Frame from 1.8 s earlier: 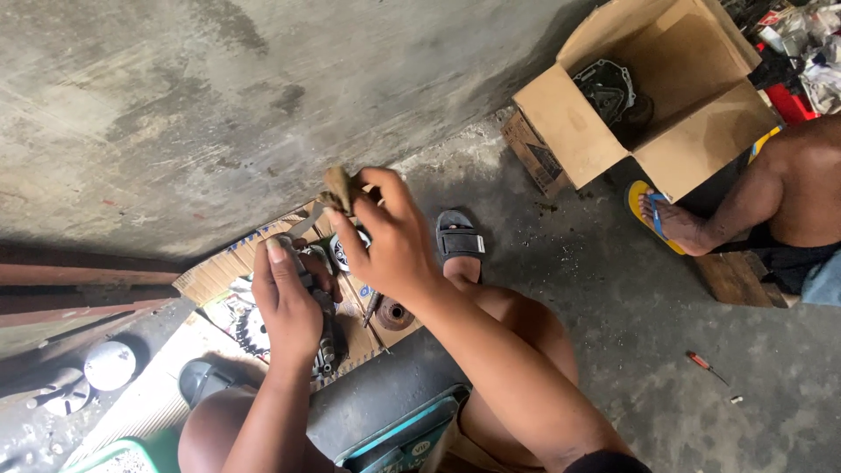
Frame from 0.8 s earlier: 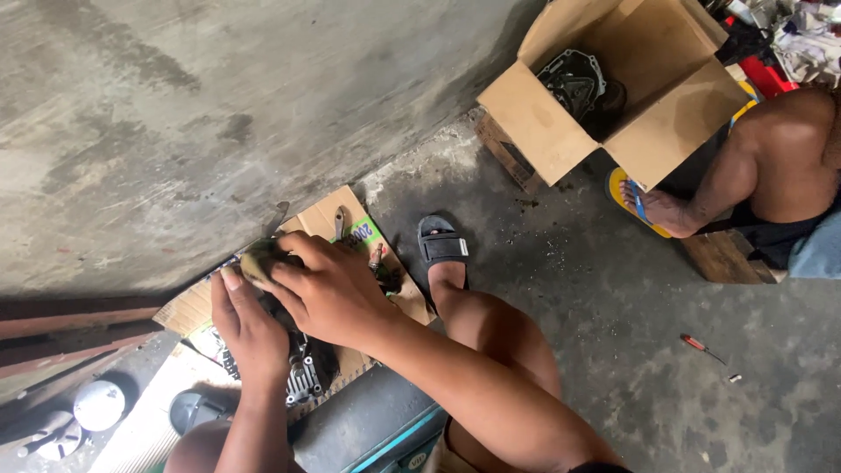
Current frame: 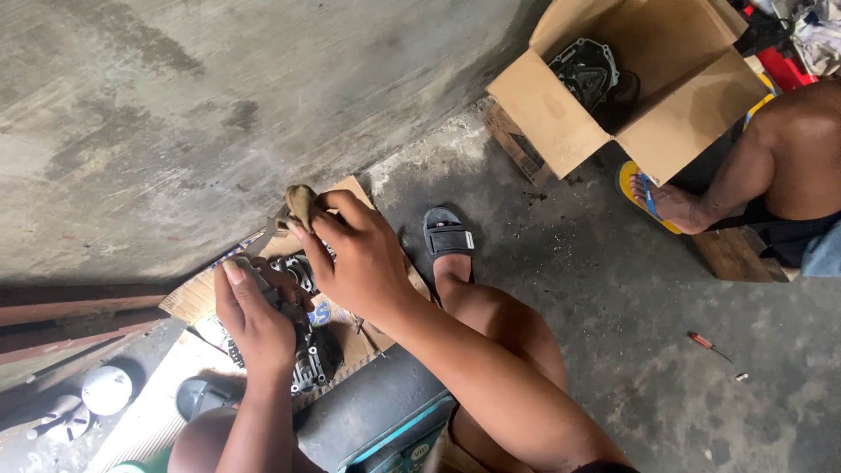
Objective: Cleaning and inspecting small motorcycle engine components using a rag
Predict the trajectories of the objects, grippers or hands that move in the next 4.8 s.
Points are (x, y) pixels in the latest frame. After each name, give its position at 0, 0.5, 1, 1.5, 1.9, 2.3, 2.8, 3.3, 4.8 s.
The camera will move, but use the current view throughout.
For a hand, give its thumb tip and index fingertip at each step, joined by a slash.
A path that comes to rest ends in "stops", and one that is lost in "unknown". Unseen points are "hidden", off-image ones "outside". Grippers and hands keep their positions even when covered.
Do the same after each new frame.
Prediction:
dirty olive-brown rag: (300, 206) (279, 215) (299, 197) (293, 207) (301, 208) (304, 206) (302, 212) (321, 216) (332, 198)
left hand: (229, 270)/(267, 266) (225, 270)/(262, 264) (231, 269)/(269, 261) (242, 269)/(281, 263) (243, 270)/(286, 269) (241, 272)/(281, 262) (243, 273)/(281, 262) (245, 271)/(289, 266) (245, 276)/(287, 271)
right hand: (296, 225)/(302, 216) (278, 244)/(284, 238) (309, 218)/(312, 202) (300, 232)/(288, 217) (303, 216)/(301, 204) (324, 209)/(318, 201) (296, 222)/(298, 188) (304, 209)/(307, 198) (349, 172)/(340, 188)

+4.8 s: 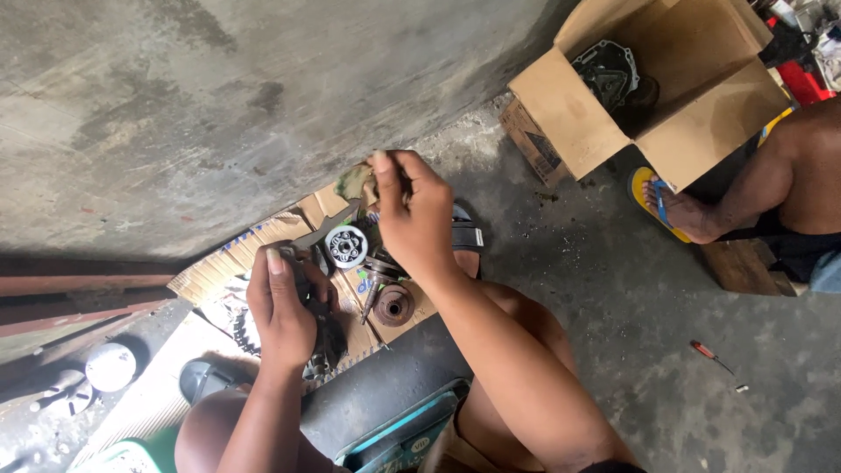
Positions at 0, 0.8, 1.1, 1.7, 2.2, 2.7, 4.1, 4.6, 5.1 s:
dirty olive-brown rag: (359, 184) (375, 198) (359, 170) (346, 193) (350, 192) (353, 194) (346, 152) (317, 175) (361, 192)
right hand: (379, 159)/(367, 175) (333, 198)/(366, 205) (356, 172)/(353, 172) (334, 199)/(331, 173) (357, 180)/(351, 188) (334, 194)/(330, 196) (357, 184)/(350, 166) (342, 191)/(339, 184) (353, 187)/(361, 190)

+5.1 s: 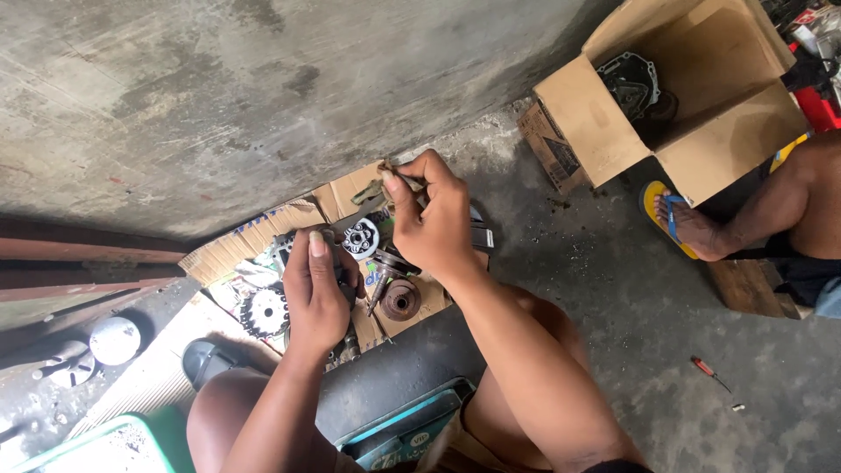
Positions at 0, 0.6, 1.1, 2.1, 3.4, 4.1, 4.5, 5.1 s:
dirty olive-brown rag: (394, 180) (388, 175) (319, 216) (381, 181) (395, 178) (373, 187) (345, 200) (381, 193)
metal gear-shift shaft with flat arm: (335, 259) (320, 251) (322, 262) (326, 255) (322, 253) (314, 252) (315, 252) (321, 258)
left hand: (310, 242)/(343, 242) (293, 236)/(329, 233) (284, 239)/(315, 243) (301, 239)/(336, 239) (295, 237)/(330, 238) (286, 236)/(324, 239) (288, 237)/(329, 245) (290, 239)/(331, 237)
right hand: (388, 174)/(394, 179) (377, 179)/(379, 166) (321, 241)/(311, 228) (382, 179)/(379, 163) (388, 168)/(387, 160) (373, 194)/(371, 184) (350, 207)/(343, 195) (373, 181)/(364, 167)

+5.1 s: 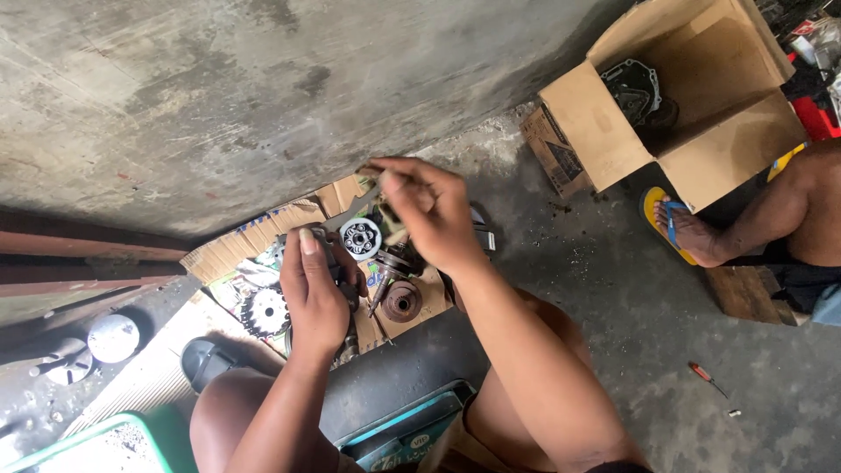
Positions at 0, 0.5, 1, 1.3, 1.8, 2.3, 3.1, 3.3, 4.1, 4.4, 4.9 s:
dirty olive-brown rag: (392, 194) (420, 173) (364, 177) (330, 202) (323, 213) (333, 205) (344, 210) (352, 205) (349, 202) (335, 230) (344, 226)
left hand: (300, 239)/(340, 238) (305, 237)/(341, 235) (292, 235)/(329, 233) (286, 238)/(319, 240) (286, 238)/(320, 243) (290, 238)/(322, 244) (302, 234)/(331, 244) stops
right hand: (385, 183)/(375, 168) (390, 171)/(395, 167) (364, 194)/(356, 173) (328, 229)/(319, 207) (330, 234)/(314, 224) (341, 234)/(324, 222) (344, 231)/(327, 222) (344, 230)/(326, 225) (344, 229)/(332, 226) (344, 236)/(329, 226) (329, 236)/(325, 219)

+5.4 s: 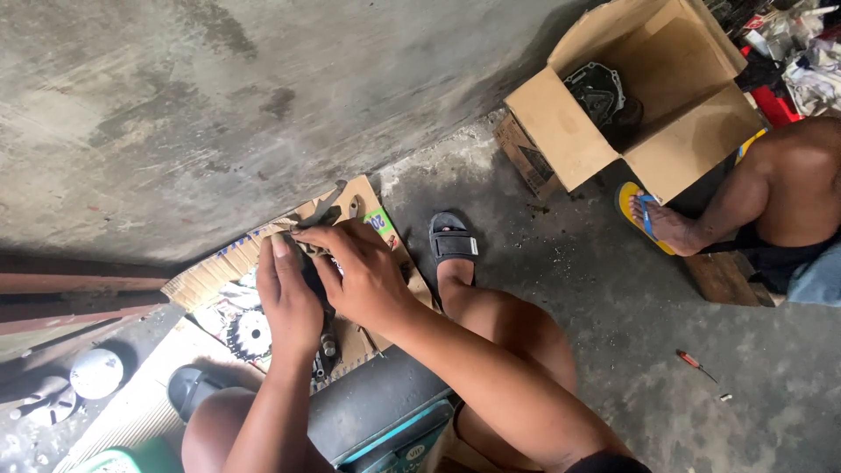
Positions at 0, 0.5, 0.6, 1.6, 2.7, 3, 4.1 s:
dirty olive-brown rag: (313, 238) (333, 222) (366, 193) (338, 204) (309, 207) (392, 153) (324, 224)
metal gear-shift shaft with flat arm: (304, 263) (298, 263) (298, 265) (309, 267) (307, 267) (302, 269) (316, 277)
left hand: (272, 241)/(306, 257) (273, 244)/(312, 258) (272, 247)/(310, 254) (284, 249)/(323, 252) (281, 249)/(321, 258) (275, 251)/(313, 250) (287, 253)/(296, 239)
right hand: (315, 246)/(298, 234) (331, 222)/(320, 210) (350, 201)/(341, 188) (344, 209)/(324, 195) (333, 215)/(315, 205) (394, 161)/(402, 144) (297, 212)/(305, 236)

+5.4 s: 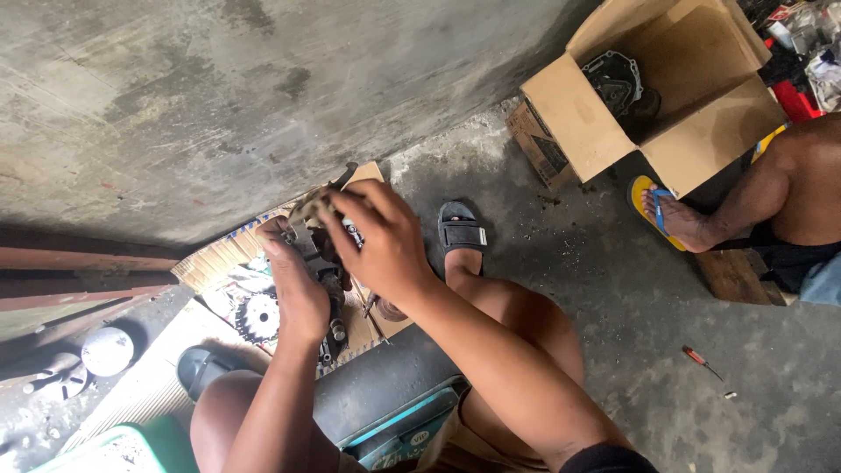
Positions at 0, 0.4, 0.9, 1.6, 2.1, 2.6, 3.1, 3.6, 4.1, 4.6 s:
dirty olive-brown rag: (317, 208) (381, 150) (326, 194) (345, 167) (369, 156) (364, 201) (320, 211) (363, 185) (321, 220) (338, 216)
metal gear-shift shaft with flat arm: (311, 251) (310, 250) (309, 250) (308, 246) (311, 249) (326, 258) (325, 255) (328, 258) (315, 256) (303, 250)
left hand: (272, 238)/(310, 221) (273, 242)/(305, 223) (278, 238)/(299, 232) (287, 234)/(315, 224) (287, 234)/(306, 225) (300, 231)/(315, 228) (293, 227)/(304, 228) (302, 234)/(309, 231) (291, 239)/(297, 210) (263, 246)/(303, 223)
right hand: (325, 212)/(321, 199) (389, 154)/(390, 141) (321, 215)/(321, 197) (349, 187)/(350, 176) (373, 159)/(379, 144) (357, 166)/(351, 189) (306, 223)/(318, 233) (341, 196)/(355, 219) (342, 225)/(308, 201) (347, 213)/(327, 184)

